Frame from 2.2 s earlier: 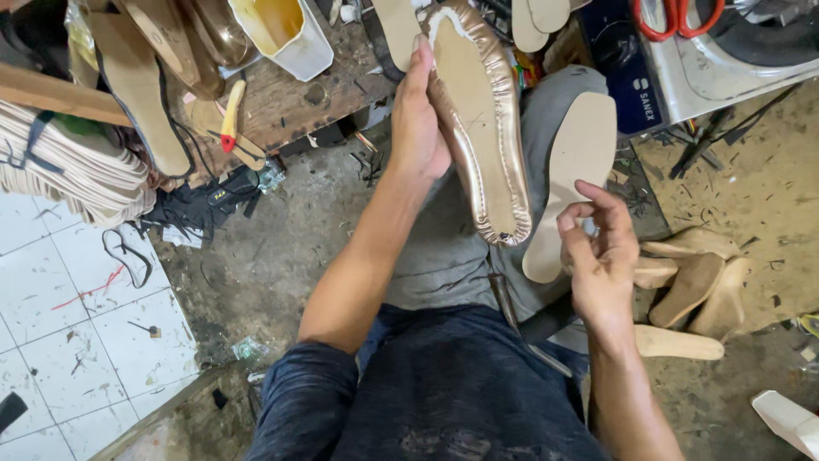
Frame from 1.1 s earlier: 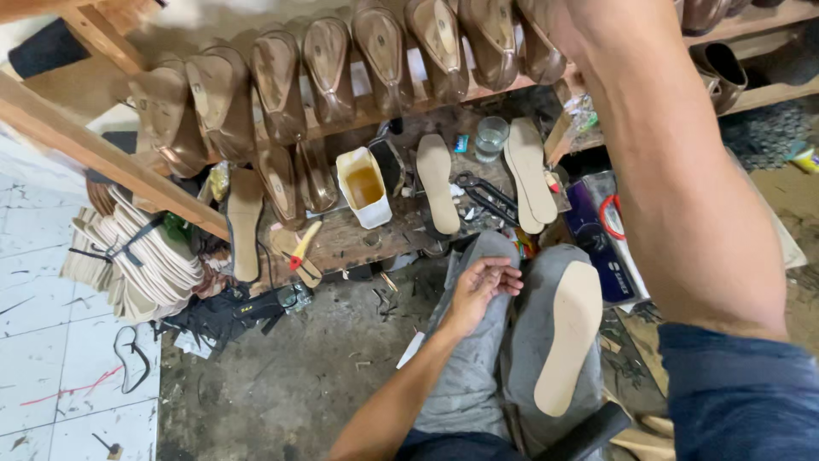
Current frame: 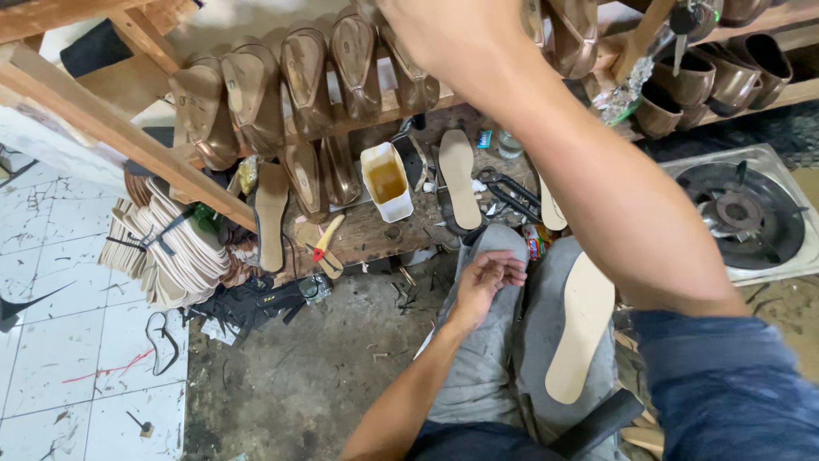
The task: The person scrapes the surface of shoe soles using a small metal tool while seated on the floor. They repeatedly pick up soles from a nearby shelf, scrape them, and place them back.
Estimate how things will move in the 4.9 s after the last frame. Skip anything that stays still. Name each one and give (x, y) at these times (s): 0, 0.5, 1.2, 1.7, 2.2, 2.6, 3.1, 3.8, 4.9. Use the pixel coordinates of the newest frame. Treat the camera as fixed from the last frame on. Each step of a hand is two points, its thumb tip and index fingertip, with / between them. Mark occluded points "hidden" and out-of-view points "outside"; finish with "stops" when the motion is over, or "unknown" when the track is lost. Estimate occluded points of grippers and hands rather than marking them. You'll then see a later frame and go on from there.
bronze shoe on a last: hidden (489, 282) (508, 259) (495, 255) (501, 253) (510, 231) (508, 228) (500, 222) (490, 247)
beige flat sole: (581, 327) (581, 327) (581, 327) (596, 320) (591, 304) (513, 313) (517, 310) (505, 296) (460, 252)
left hand: (501, 260)/(514, 251) (468, 246)/(480, 233) (513, 256)/(500, 225) (497, 235)/(487, 204) (490, 218)/(503, 196) (522, 246)/(521, 210) (521, 239)/(523, 212) (509, 232)/(510, 200) (455, 195)/(451, 182)
right hand: (398, 11)/(415, 14) (560, 342)/(557, 336) (569, 404)/(569, 390) (587, 320)/(644, 289) (602, 303)/(604, 293) (536, 311)/(534, 311) (538, 305)/(534, 304) (527, 293)/(535, 286) (512, 325)/(563, 286)

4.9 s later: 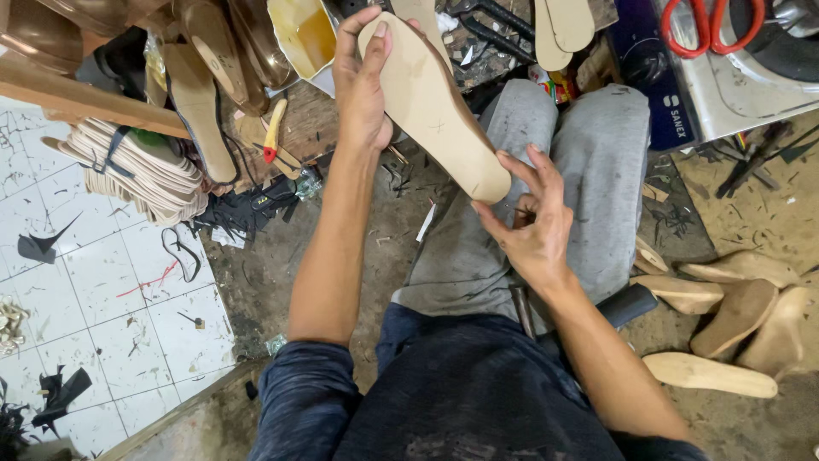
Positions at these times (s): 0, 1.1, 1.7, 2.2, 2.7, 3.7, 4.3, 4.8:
bronze shoe on a last: (442, 105) (430, 99) (506, 172) (525, 180) (521, 176) (521, 205) (527, 184) (517, 209)
beige flat sole: (433, 113) (423, 101) (509, 175) (531, 178) (535, 163) (541, 178) (535, 181) (546, 165)
small thin metal tool: hidden hidden hidden (526, 234) (522, 232) hidden (521, 100) hidden
left hand: (385, 33)/(378, 12) (376, 28)/(368, 7) (514, 99)/(520, 72) (555, 121)/(551, 87) (520, 203)/(540, 140) (547, 208)/(568, 180) (521, 206)/(550, 146) (560, 217)/(572, 179)
right hand: (480, 203)/(538, 146) (471, 196)/(483, 180) (513, 261)/(523, 205) (510, 257)/(538, 172) (511, 256)/(541, 177) (482, 177)/(486, 172) (531, 87)/(524, 99) (484, 183)/(487, 174)

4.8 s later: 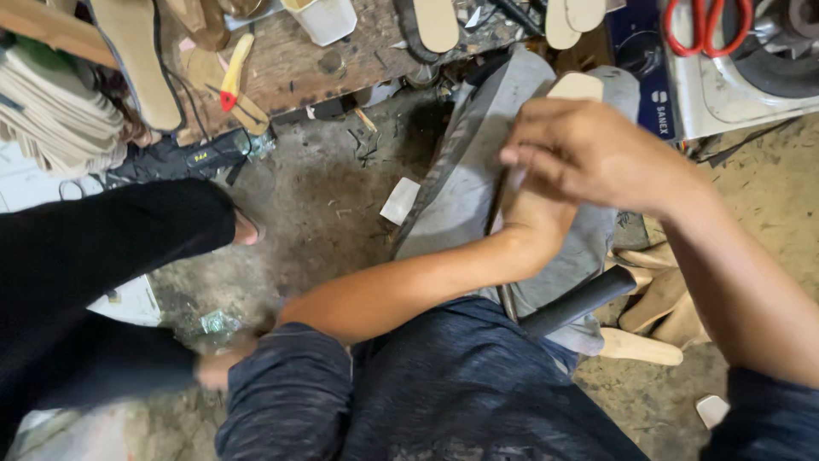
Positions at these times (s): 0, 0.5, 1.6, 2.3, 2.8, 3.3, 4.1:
bronze shoe on a last: (508, 190) (536, 131) (531, 156) (539, 138) (532, 163) (534, 165) (527, 174)
beige flat sole: (544, 147) (565, 138) (561, 143) (565, 139) (544, 164) (542, 164) (533, 175)
small thin metal tool: hidden hidden (581, 74) (644, 81) (613, 131) (557, 213) (505, 281)
left hand: (551, 201)/(567, 164) (561, 258)/(575, 237) (567, 182)/(578, 142) (558, 178)/(572, 141) (537, 173)/(562, 140) (534, 170)/(557, 140) (529, 166)/(552, 140)
right hand: (513, 160)/(513, 151) (506, 208)/(504, 194) (593, 55)/(598, 53) (669, 71)/(662, 90) (627, 133)/(624, 138) (562, 234)/(562, 231) (501, 307)/(502, 293)

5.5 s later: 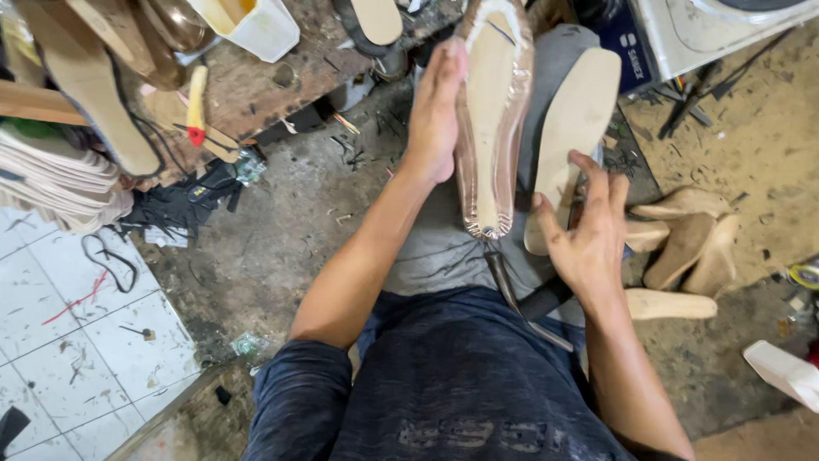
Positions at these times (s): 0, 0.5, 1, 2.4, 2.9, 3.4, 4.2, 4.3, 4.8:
bronze shoe on a last: (491, 115) (429, 74) (443, 69) hidden hidden hidden hidden hidden hidden
bronze shoe on a last: hidden hidden hidden hidden hidden hidden (497, 199) (485, 164) (434, 55)
beige flat sole: (572, 143) (574, 134) (574, 134) (574, 134) (574, 134) (569, 140) (586, 135) (592, 135) (518, 122)
left hand: (452, 58)/(471, 56) (367, 2)/outside outside unknown
right hand: (544, 199)/(581, 154) (503, 194)/(503, 169) (502, 188)/(505, 158) (564, 144)/(567, 121) (550, 155)/(603, 104) (559, 153)/(593, 120) (555, 149)/(606, 109) (575, 140)/(610, 110) (547, 126)/(544, 124)

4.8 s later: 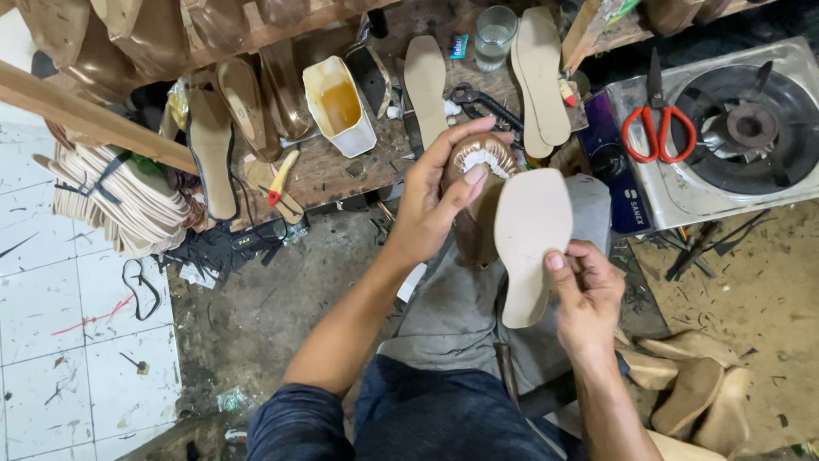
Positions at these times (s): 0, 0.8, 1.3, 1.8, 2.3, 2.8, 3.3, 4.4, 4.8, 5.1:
bronze shoe on a last: (476, 192) (465, 164) (463, 159) (444, 200) (429, 190) (430, 184) (438, 180) (487, 234) (511, 259) (510, 255)
beige flat sole: (531, 246) (492, 227) (485, 220) (462, 183) (443, 175) (436, 176) (437, 180) (492, 236) (524, 253) (523, 247)
left hand: (485, 175)/(490, 125) (485, 172)/(486, 132) (476, 168)/(480, 133) (440, 132)/(434, 106) (396, 116)/(390, 98) (384, 121)/(381, 105) (390, 127)/(384, 108) (485, 184)/(487, 164) (541, 208)/(542, 180) (543, 215)/(546, 191)
right hand: (554, 253)/(552, 251) (515, 237)/(516, 233) (506, 228)/(509, 226) (464, 251)/(494, 203) (470, 255)/(489, 231) (472, 255)/(523, 217) (472, 260)/(492, 242) (494, 311)/(513, 257) (497, 323)/(534, 259) (496, 318)/(535, 250)

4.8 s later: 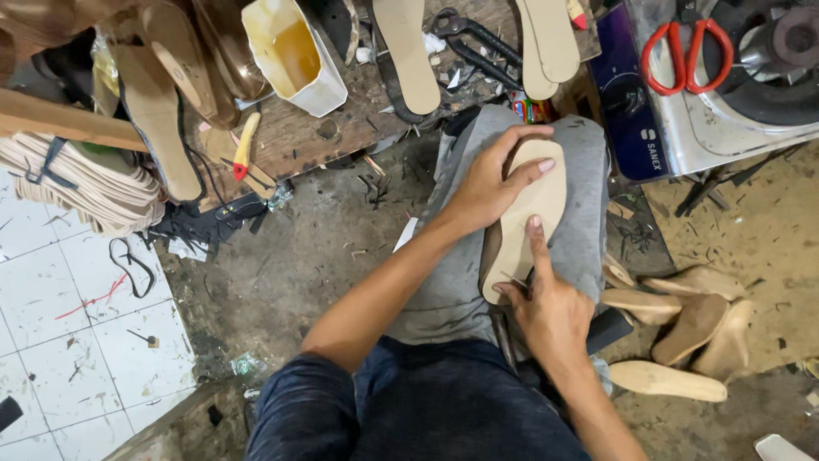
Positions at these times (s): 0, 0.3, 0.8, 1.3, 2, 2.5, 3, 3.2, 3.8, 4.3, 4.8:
bronze shoe on a last: (512, 224) (511, 219) (514, 204) (508, 225) (518, 199) (531, 192) (531, 186) (513, 229) (506, 213) (507, 207) (509, 202)
beige flat sole: (526, 220) (526, 216) (530, 197) (535, 198) (546, 184) (559, 181) (561, 181) (530, 233) (528, 195) stops
small thin metal tool: (514, 278) (513, 271) hidden hidden hidden hidden hidden hidden hidden (530, 137) (555, 134)
left hand: (545, 164)/(546, 129) (547, 172)/(551, 144) (524, 233)/(542, 178) (553, 254)/(575, 214) (574, 262)/(570, 253) (580, 283)/(586, 275) (560, 285)/(576, 271) (543, 254)/(569, 228) (553, 229)/(571, 189) (548, 230)/(560, 193) (543, 223)/(553, 191)
right hand: (499, 291)/(538, 222) (497, 285)/(539, 211) (506, 284)/(540, 218) (498, 248)/(502, 233) (481, 245)/(482, 231) (484, 264)/(489, 247) (496, 270)/(492, 245) (510, 207)/(497, 195) (509, 138)/(525, 133) (546, 117)/(543, 123) (567, 119)/(565, 132)

